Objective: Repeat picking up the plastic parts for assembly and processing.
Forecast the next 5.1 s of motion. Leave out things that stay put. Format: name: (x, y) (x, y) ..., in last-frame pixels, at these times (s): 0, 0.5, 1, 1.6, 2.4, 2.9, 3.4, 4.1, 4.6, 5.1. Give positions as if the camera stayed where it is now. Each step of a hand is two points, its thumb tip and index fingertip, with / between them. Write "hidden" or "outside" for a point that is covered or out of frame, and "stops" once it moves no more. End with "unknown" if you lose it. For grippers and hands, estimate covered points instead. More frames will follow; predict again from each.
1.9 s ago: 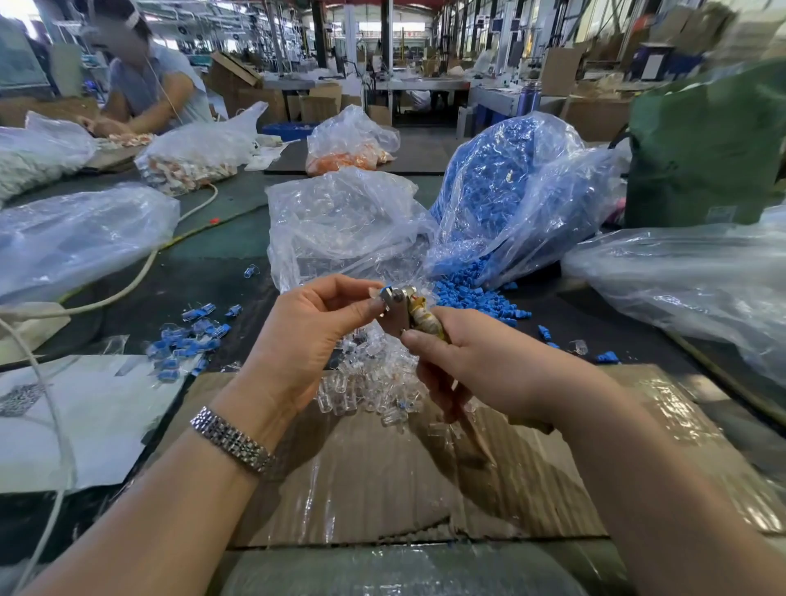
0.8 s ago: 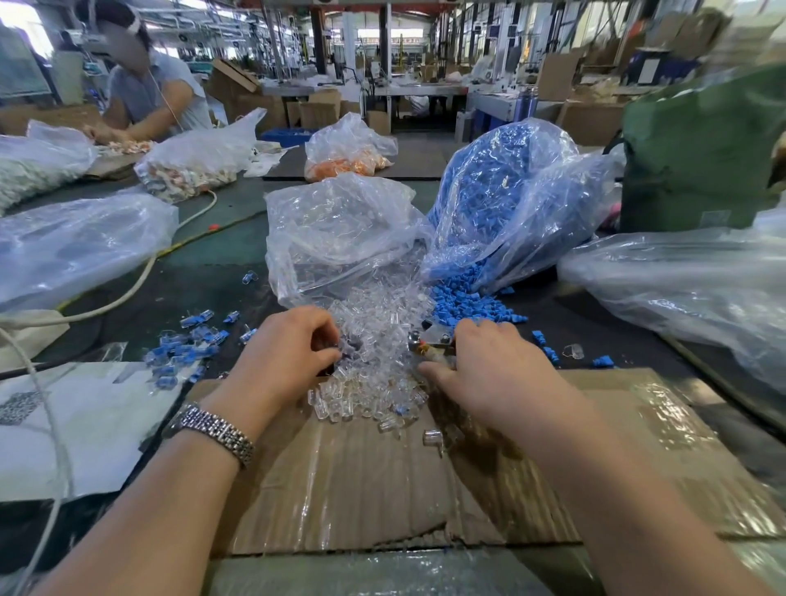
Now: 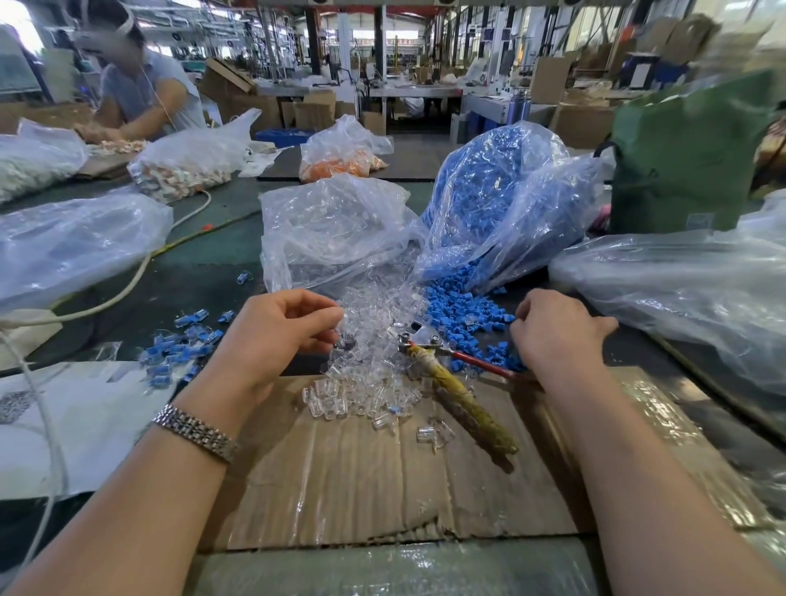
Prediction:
pliers with taped yellow and red handles: (447, 377) (447, 377) (447, 377) (447, 377) (444, 318) (423, 335) (417, 332) (424, 332) (443, 314) (433, 302)
clear plastic housing: (340, 315) (376, 317) (379, 315) (378, 321) (354, 294) (367, 305) (364, 307) (372, 309) (352, 302) (393, 334)
blue plastic insert: hidden (420, 294) (388, 316) (385, 321) (364, 291) (376, 300) (372, 302) (379, 304) (359, 298) (400, 336)
left hand: (339, 316)/(338, 312) (371, 339)/(383, 316) (377, 336)/(383, 317) (378, 342)/(388, 316) (356, 311)/(362, 289) (370, 316)/(371, 295) (364, 314)/(368, 296) (372, 316)/(373, 299) (350, 312)/(357, 297) (391, 350)/(404, 334)
right hand: (528, 322)/(522, 316) (409, 309)/(421, 298) (393, 315)/(391, 314) (386, 322)/(388, 314) (421, 345)/(444, 366) (401, 352)/(418, 379) (393, 342)/(407, 377) (397, 340)/(410, 379) (417, 341)/(437, 359) (404, 326)/(414, 344)

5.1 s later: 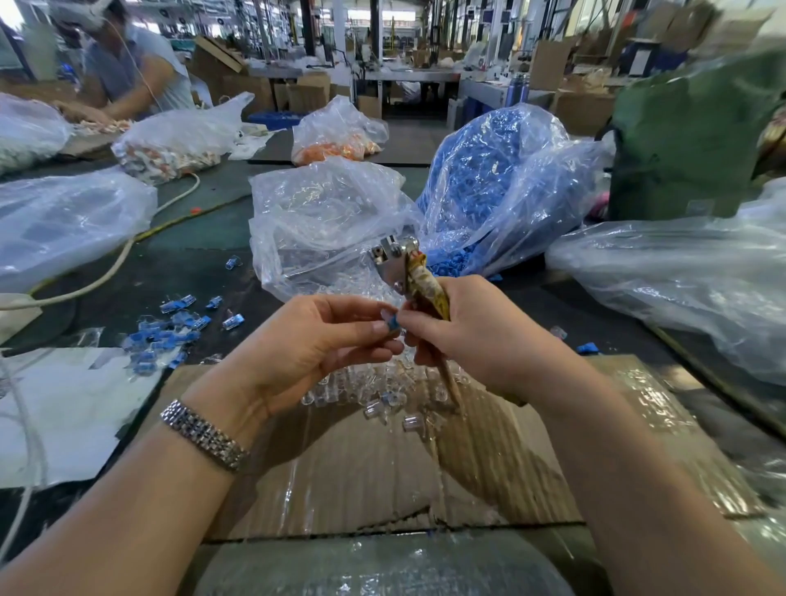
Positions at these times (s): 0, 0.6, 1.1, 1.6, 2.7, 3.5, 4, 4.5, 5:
pliers with taped yellow and red handles: (427, 286) (419, 282) (428, 306) (412, 314) (436, 375) stops
clear plastic housing: (386, 320) (381, 311) (348, 274) (360, 284) (367, 301) (374, 299) (371, 305) (293, 289) (228, 276)
blue plastic insert: (393, 322) (387, 312) (355, 268) (366, 279) (374, 302) (378, 298) (374, 303) (227, 276) (227, 276)
left hand: (383, 336)/(397, 320) (376, 327)/(395, 312) (349, 289)/(356, 265) (363, 291)/(367, 270) (363, 315)/(376, 302) (374, 315)/(380, 296) (367, 318)/(371, 300) (282, 332)/(309, 320) (327, 334)/(325, 336)
right hand: (397, 312)/(408, 330) (396, 310)/(402, 317) (397, 318)/(407, 354) (378, 317)/(400, 362) (378, 298)/(400, 312) (388, 300)/(388, 303) (394, 298)/(389, 300) (497, 332)/(489, 327) (491, 317)/(473, 314)

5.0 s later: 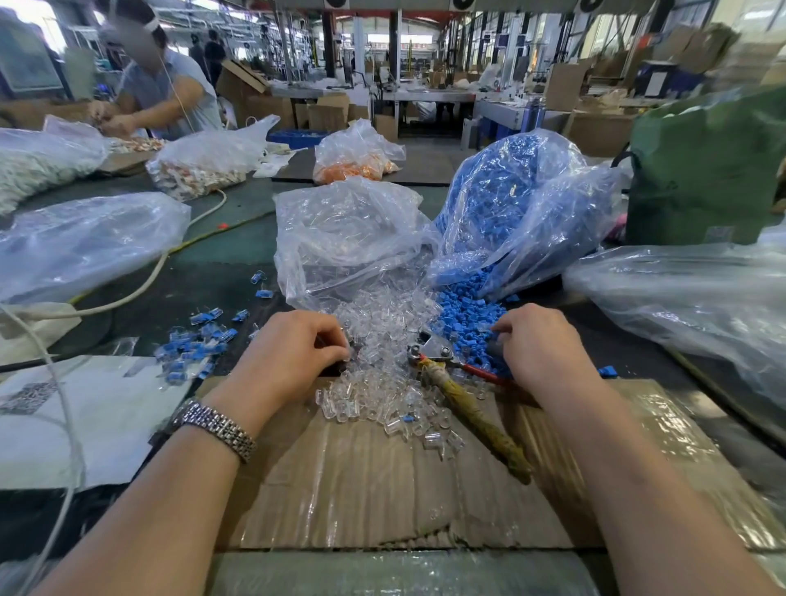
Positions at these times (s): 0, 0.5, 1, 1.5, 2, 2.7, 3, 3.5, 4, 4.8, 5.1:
pliers with taped yellow and red handles: (457, 392) (457, 392) (457, 392) (457, 392) (448, 382) (447, 330) (440, 335) (434, 331) (447, 362) (448, 395) (448, 395)
clear plastic housing: hidden (389, 332) (397, 324) (398, 326) (383, 309) (380, 297) (386, 300) (382, 298) hidden hidden hidden
blue plastic insert: hidden (422, 325) (405, 327) (406, 330) (394, 309) (390, 294) (394, 297) (390, 294) hidden hidden hidden
left hand: (350, 350)/(348, 353) (387, 329)/(382, 322) (393, 343)/(396, 328) (405, 347)/(408, 321) (381, 323)/(392, 309) (382, 311)/(392, 290) (386, 312)/(393, 291) (384, 310)/(392, 290) (310, 336)/(321, 329) (350, 323)/(357, 316) (372, 321)/(380, 313)
right hand: (510, 338)/(492, 334) (433, 328)/(434, 329) (414, 324)/(409, 323) (413, 330)/(407, 328) (440, 400)/(471, 379) (430, 351)/(438, 375) (418, 350)/(430, 377) (402, 338)/(416, 373) (420, 375)/(461, 365) (499, 348)/(494, 346) (502, 347)/(493, 349)

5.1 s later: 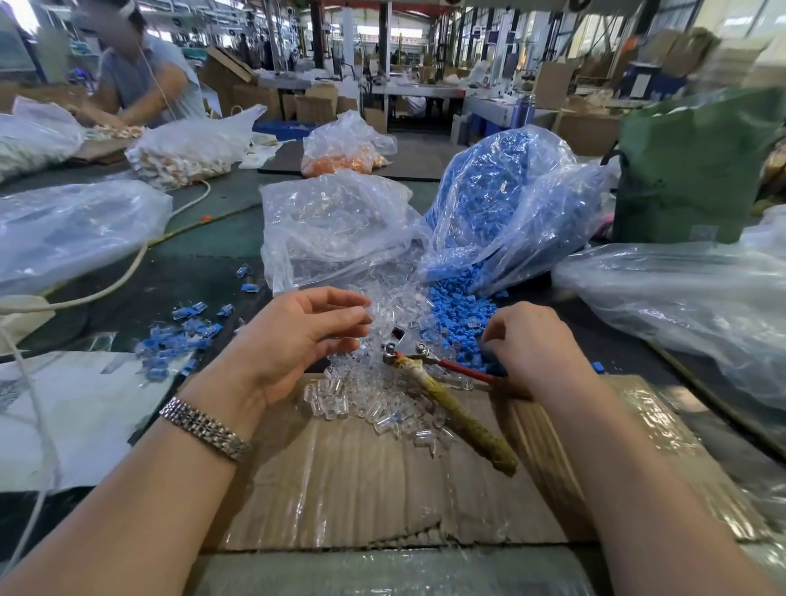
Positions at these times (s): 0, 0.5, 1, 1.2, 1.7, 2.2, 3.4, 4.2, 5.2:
pliers with taped yellow and red handles: (438, 391) (438, 391) (438, 391) (438, 391) (433, 335) (428, 325) (423, 323) (417, 361) (414, 352)
clear plastic housing: (367, 313) (385, 309) (388, 320) (377, 307) (358, 290) (363, 287) (367, 293) (394, 327) (391, 308)
blue plastic insert: hidden (399, 312) (395, 320) (387, 306) (365, 285) (372, 284) (373, 289) (399, 326) (397, 308)
left hand: (361, 316)/(369, 308) (377, 312)/(393, 307) (385, 331)/(399, 317) (375, 320)/(388, 307) (356, 301)/(370, 288) (366, 301)/(379, 283) (368, 303)/(376, 280) (391, 340)/(398, 323) (391, 322)/(398, 303)
right hand: (491, 342)/(482, 345) (410, 310)/(406, 310) (400, 317)/(401, 314) (411, 366)/(442, 334) (433, 351)/(456, 372) (403, 347)/(421, 379) (398, 334)/(418, 370) (399, 319)/(414, 335) (401, 304)/(405, 311)

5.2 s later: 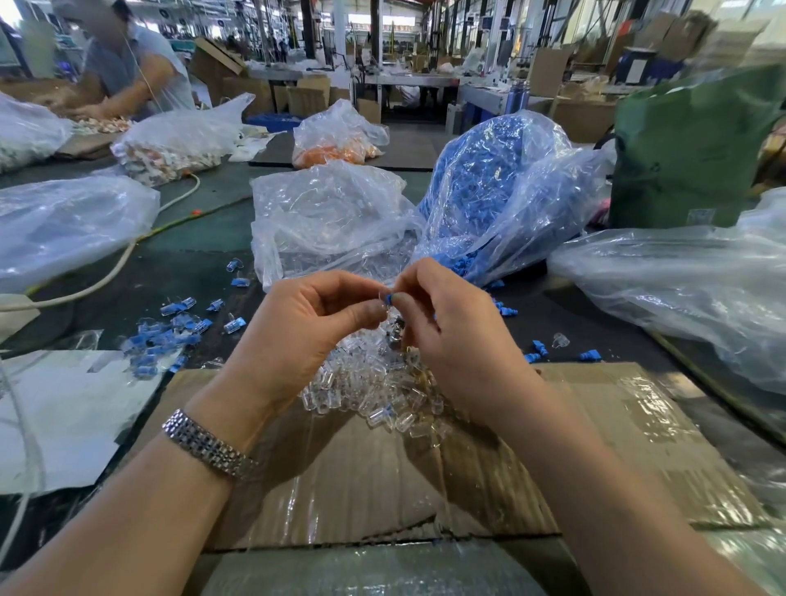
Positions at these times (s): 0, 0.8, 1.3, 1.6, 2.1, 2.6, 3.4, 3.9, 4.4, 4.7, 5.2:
pliers with taped yellow and red handles: (407, 344) (449, 371) (449, 371) (449, 371) (449, 371) (449, 371) (449, 371) (452, 320) (427, 319) stops
clear plastic housing: hidden hidden hidden (343, 312) (384, 314) (385, 313) (374, 297) (347, 279) (364, 281) (369, 284) (361, 280)
blue plastic insert: hidden hidden hidden hidden (393, 306) (391, 313) (384, 299) (355, 273) (373, 278) (378, 280) (368, 276)
left hand: (382, 314)/(389, 293) (256, 318)/(273, 304) (324, 341)/(331, 334) (342, 320)/(337, 302) (376, 329)/(382, 307) (383, 326)/(400, 320) (371, 311)/(383, 297) (345, 290)/(354, 275) (366, 292)/(377, 272) (369, 295)/(380, 273) (364, 292)/(368, 272)
right hand: (393, 294)/(397, 302) (506, 357)/(511, 353) (501, 341)/(492, 333) (502, 310)/(490, 307) (406, 304)/(398, 298) (396, 307)/(394, 305) (416, 355)/(443, 318) (444, 341)/(461, 350) (406, 337)/(425, 368) (404, 334)/(422, 368) (398, 328)/(419, 359)

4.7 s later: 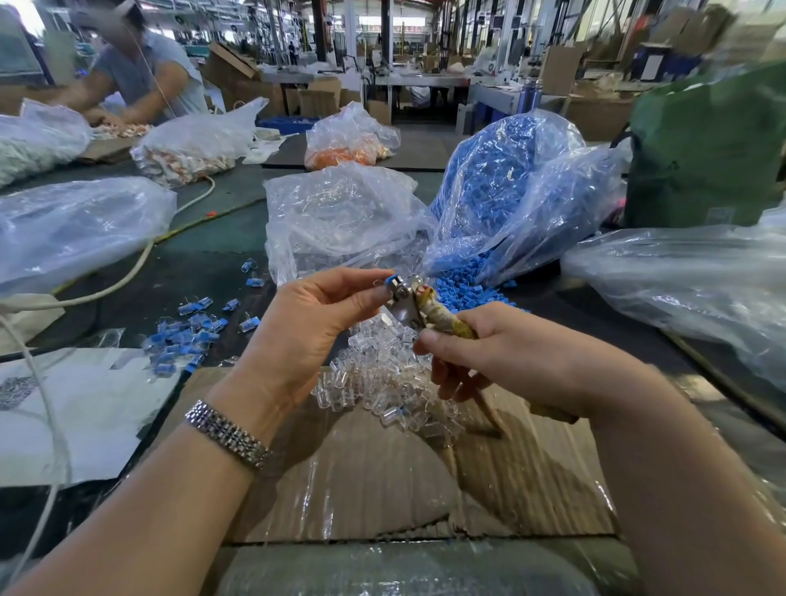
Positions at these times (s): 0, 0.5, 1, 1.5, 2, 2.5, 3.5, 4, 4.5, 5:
pliers with taped yellow and red handles: (442, 320) (441, 315) (450, 360) (468, 380) (468, 380) (468, 380) (468, 380) (468, 380) (468, 380) (457, 373)
clear plastic housing: hidden hidden hidden hidden hidden (344, 336) (394, 302) (395, 295) (397, 311) (378, 291)
blue plastic insert: hidden hidden hidden hidden hidden (486, 298) (403, 302) (402, 293) (404, 308) (388, 291)
left hand: (383, 295)/(394, 273) (378, 292)/(382, 272) (332, 322)/(341, 308) (328, 345)/(340, 341) (339, 369)/(354, 347) (341, 336)/(335, 332) (390, 299)/(409, 316) (391, 306)/(406, 293) (391, 322)/(406, 304) (376, 305)/(389, 292)
right hand: (417, 334)/(435, 367) (412, 328)/(433, 359) (425, 381)/(459, 353) (515, 322)/(513, 324) (528, 342)/(518, 338) (490, 298)/(485, 287) (413, 305)/(409, 297) (410, 296)/(411, 295) (410, 312)/(410, 312) (450, 391)/(472, 363)

